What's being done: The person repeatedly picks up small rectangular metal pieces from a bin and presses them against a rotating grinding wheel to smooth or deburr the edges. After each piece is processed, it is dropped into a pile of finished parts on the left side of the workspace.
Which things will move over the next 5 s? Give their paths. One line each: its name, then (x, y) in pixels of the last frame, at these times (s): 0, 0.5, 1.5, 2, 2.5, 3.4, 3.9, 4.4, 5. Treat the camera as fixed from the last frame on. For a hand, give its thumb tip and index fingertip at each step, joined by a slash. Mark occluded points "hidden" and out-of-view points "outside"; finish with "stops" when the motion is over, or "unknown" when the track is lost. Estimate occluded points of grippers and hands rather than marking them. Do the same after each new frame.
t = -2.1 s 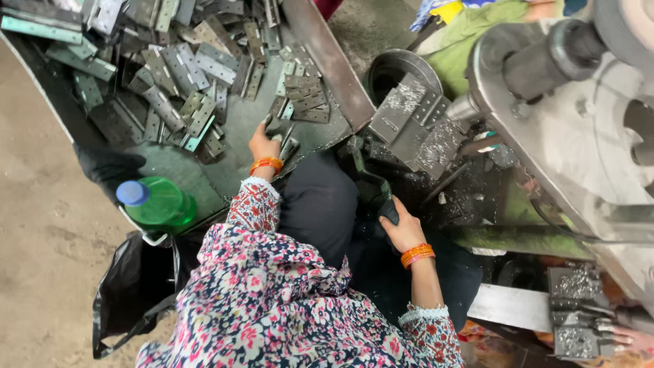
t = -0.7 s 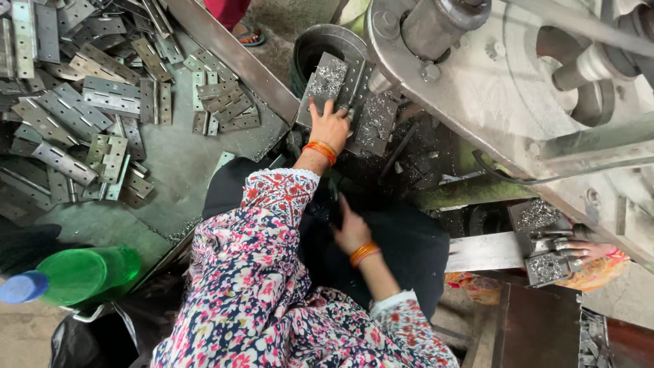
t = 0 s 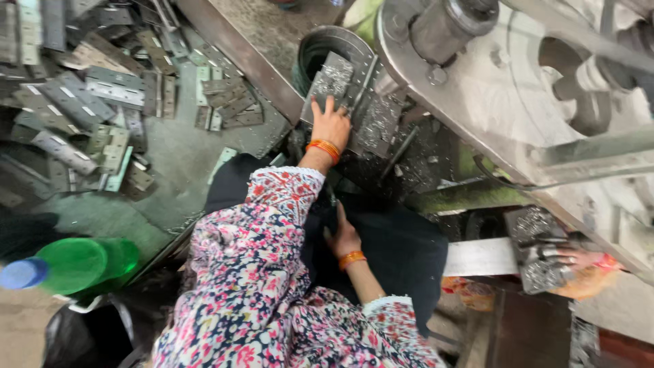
steel hinge: (346, 104) (351, 97) (355, 92) (356, 89) (347, 126) (354, 128) (346, 119) (344, 109) (348, 102)
metal lever with black grip: (330, 215) (331, 216) (342, 203) (334, 208) (340, 200) hidden hidden (327, 215) (326, 213)
left hand: (344, 122)/(343, 118) (346, 118)/(345, 115) (350, 116)/(349, 105) (348, 113)/(349, 102) (336, 152)/(334, 148) (356, 130)/(354, 120) (339, 135)/(339, 123) (338, 130)/(337, 122) (342, 121)/(340, 115)
right hand: (325, 230)/(341, 199) (324, 231)/(341, 202) (338, 218)/(350, 189) (330, 226)/(346, 194) (338, 213)/(350, 184) (383, 153)/(399, 140) (347, 153)/(351, 135) (320, 230)/(337, 202) (320, 231)/(337, 200)

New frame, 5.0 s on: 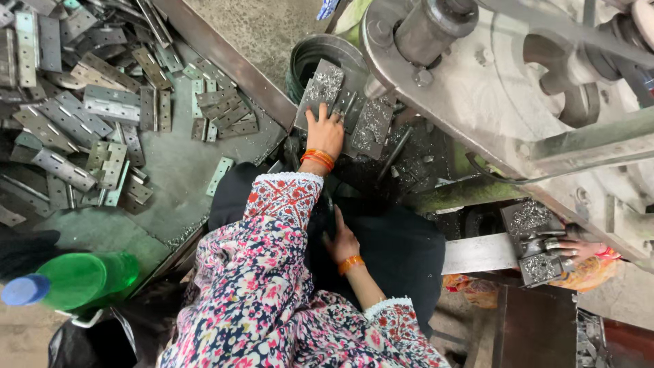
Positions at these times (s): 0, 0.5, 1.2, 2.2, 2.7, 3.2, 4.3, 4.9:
pale green steel hinge: (219, 176) (219, 176) (219, 176) (221, 162) (293, 116) (353, 125) (337, 115) (336, 117)
metal lever with black grip: (329, 219) (334, 216) (326, 222) (343, 200) (343, 201) (342, 203) (329, 218) (332, 218)
left hand: (340, 128)/(338, 122) (342, 121)/(342, 116) (343, 126)/(343, 117) (230, 174)/(229, 163) (294, 116)/(284, 98) (338, 148)/(338, 140) (337, 139)/(335, 133) (339, 130)/(337, 126)
right hand: (323, 237)/(339, 206) (330, 234)/(343, 202) (321, 240)/(336, 209) (339, 215)/(348, 186) (339, 215)/(348, 188) (338, 214)/(346, 186) (323, 232)/(338, 202) (327, 232)/(341, 202)

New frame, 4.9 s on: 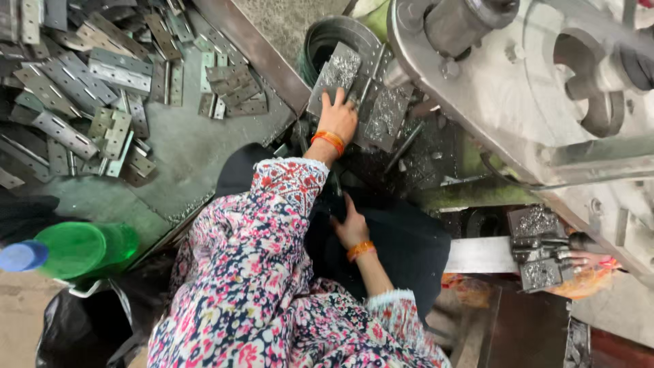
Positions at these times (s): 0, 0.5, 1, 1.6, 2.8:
metal lever with black grip: (337, 205) (343, 201) (347, 200) (346, 198) (346, 193)
left hand: (351, 116)/(350, 111) (352, 119)/(352, 113) (353, 113)/(352, 110) (355, 116)/(355, 106) (345, 134)/(346, 125)
right hand: (331, 218)/(347, 189) (338, 215)/(353, 187) (341, 212)/(356, 184) (341, 211)/(355, 184) (342, 204)/(357, 177)

